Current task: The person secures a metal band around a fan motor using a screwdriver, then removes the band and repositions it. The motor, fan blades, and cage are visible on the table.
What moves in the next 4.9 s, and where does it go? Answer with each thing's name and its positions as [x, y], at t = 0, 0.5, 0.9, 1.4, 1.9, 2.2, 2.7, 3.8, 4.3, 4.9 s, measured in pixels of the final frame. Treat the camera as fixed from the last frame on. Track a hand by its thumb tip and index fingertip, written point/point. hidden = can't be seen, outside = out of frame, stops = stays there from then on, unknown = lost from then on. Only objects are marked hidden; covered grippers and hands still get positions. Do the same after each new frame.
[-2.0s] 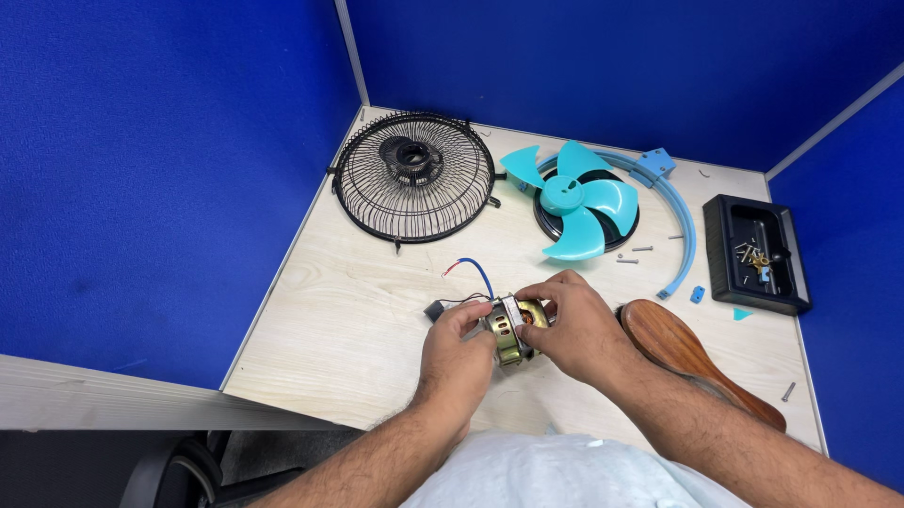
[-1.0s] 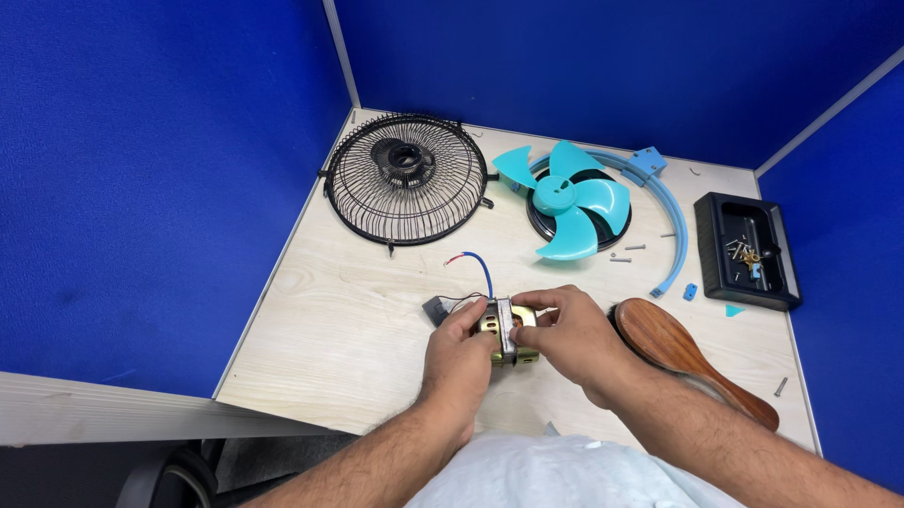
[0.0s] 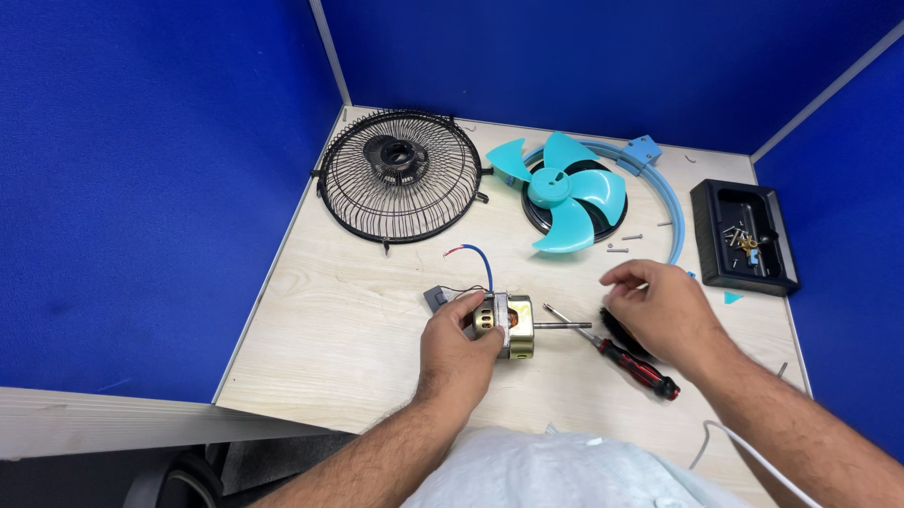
red and black screwdriver: [617, 356] [613, 345] [632, 326] [600, 305] [603, 314] [603, 316] [602, 316] [594, 307] [593, 300] [596, 292]
left hand: [502, 331]/[482, 296] [522, 326]/[490, 292] [534, 335]/[483, 296] stops
right hand: [610, 308]/[606, 293] [613, 368]/[628, 359] [630, 354]/[645, 336] [606, 316]/[610, 313] [618, 321]/[615, 314] [618, 323]/[615, 318] [617, 325]/[615, 318] [638, 288]/[621, 308] [645, 276]/[630, 308] [654, 267]/[638, 300]

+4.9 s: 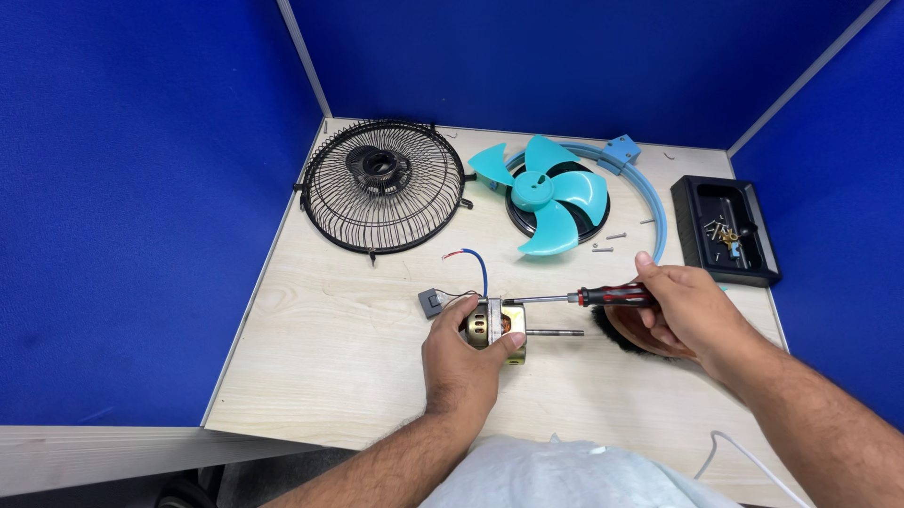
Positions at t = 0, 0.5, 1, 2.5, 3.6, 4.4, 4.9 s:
left hand: [519, 339]/[474, 301] [524, 343]/[476, 305] [504, 335]/[478, 308] [503, 348]/[480, 302] stops
right hand: [639, 269]/[626, 302] [639, 261]/[628, 293] [636, 275]/[632, 292] [629, 300]/[622, 294] [637, 281]/[621, 298] [625, 254]/[612, 276] [626, 251]/[620, 278]

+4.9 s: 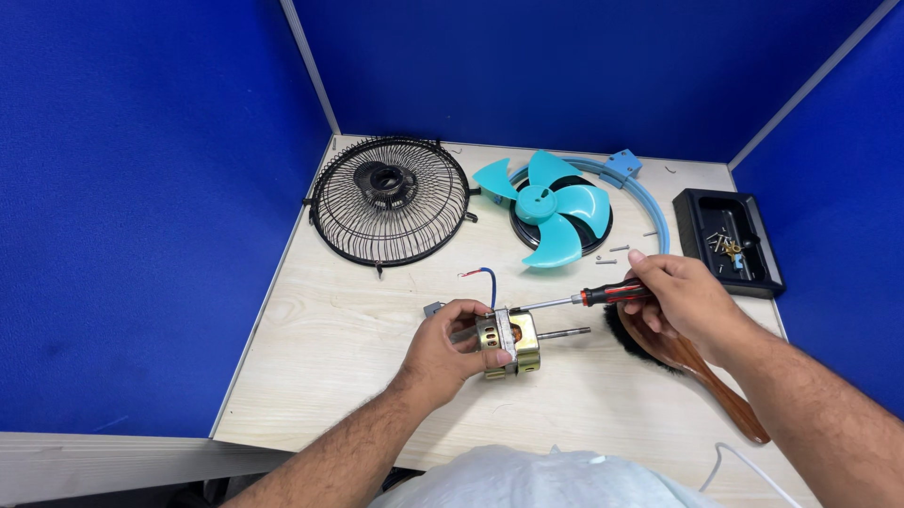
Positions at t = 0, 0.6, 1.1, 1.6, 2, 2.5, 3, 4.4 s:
right hand: [629, 262]/[624, 289] [631, 261]/[614, 277] [632, 252]/[615, 268] [634, 244]/[610, 259] [629, 252]/[618, 281] [618, 260]/[614, 272] [618, 270]/[605, 254] [631, 264]/[617, 262]

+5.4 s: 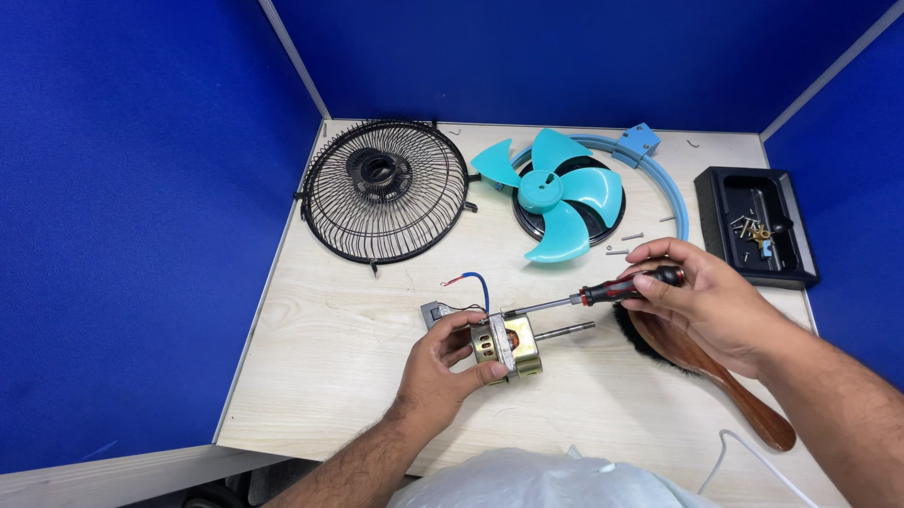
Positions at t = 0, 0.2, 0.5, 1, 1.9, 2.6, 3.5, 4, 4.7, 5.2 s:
red and black screwdriver: [592, 295] [590, 295] [586, 286] [585, 286] [585, 288] [581, 282] [579, 280] [574, 269] [578, 272] [591, 298]
right hand: [643, 274]/[630, 268] [639, 259]/[628, 281] [636, 256]/[625, 257] [635, 253]/[621, 253] [631, 253]/[614, 270] [630, 247]/[612, 242] [639, 233]/[615, 230] [647, 216]/[623, 202] [641, 218]/[635, 225] [641, 288]/[624, 277]

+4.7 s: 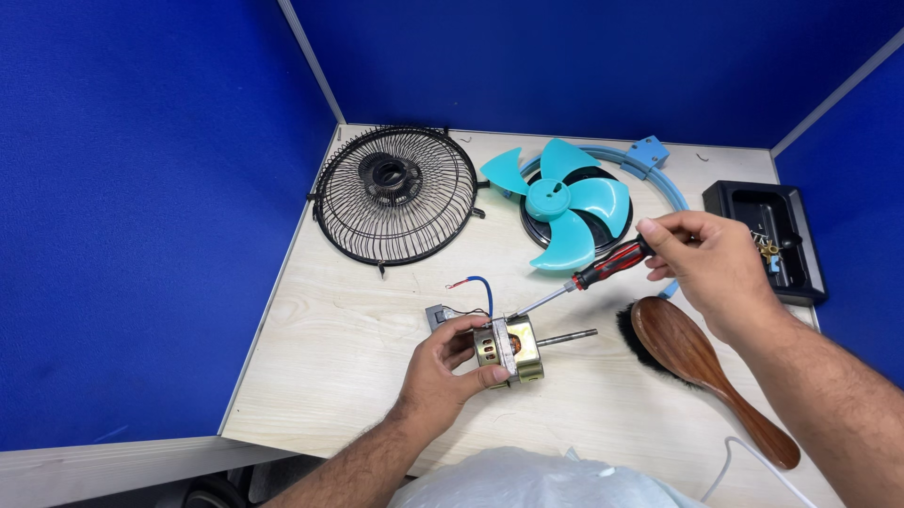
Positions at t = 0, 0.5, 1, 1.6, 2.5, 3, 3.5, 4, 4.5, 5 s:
red and black screwdriver: [583, 278] [595, 305] [595, 311] [589, 294] [588, 297] [594, 310] stops
right hand: [647, 226]/[641, 234] [645, 296]/[629, 285] [631, 283]/[629, 303] [635, 259]/[624, 281] [624, 258]/[636, 296] [632, 289]/[635, 314] [632, 293]/[633, 297] [636, 297]/[630, 292] [642, 272]/[629, 297] [642, 266]/[630, 299]

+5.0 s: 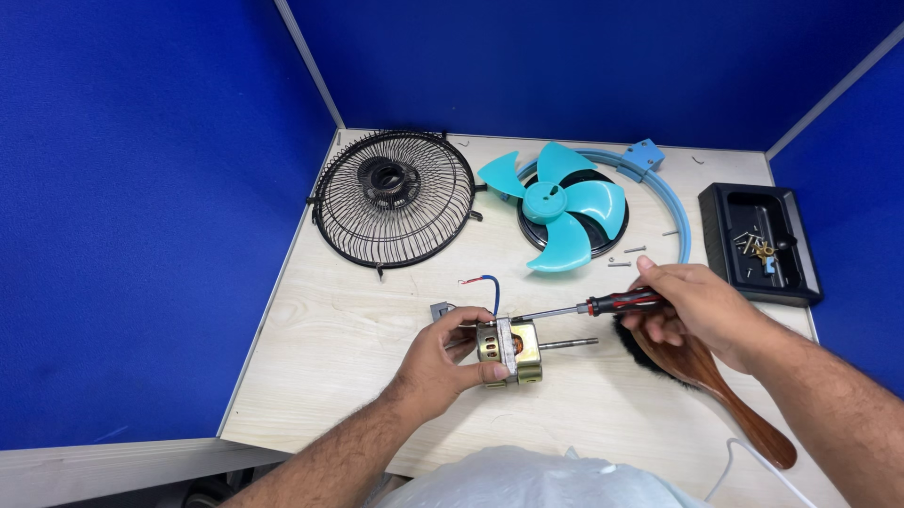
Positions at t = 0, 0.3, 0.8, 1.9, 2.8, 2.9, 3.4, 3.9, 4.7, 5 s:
right hand: [639, 266]/[627, 298] [640, 276]/[638, 285] [631, 294]/[627, 288] [633, 307]/[626, 305] [656, 267]/[632, 292] [658, 271]/[630, 269] [674, 274]/[655, 299] [674, 268]/[656, 304] [672, 273]/[643, 281] [668, 267]/[647, 298]

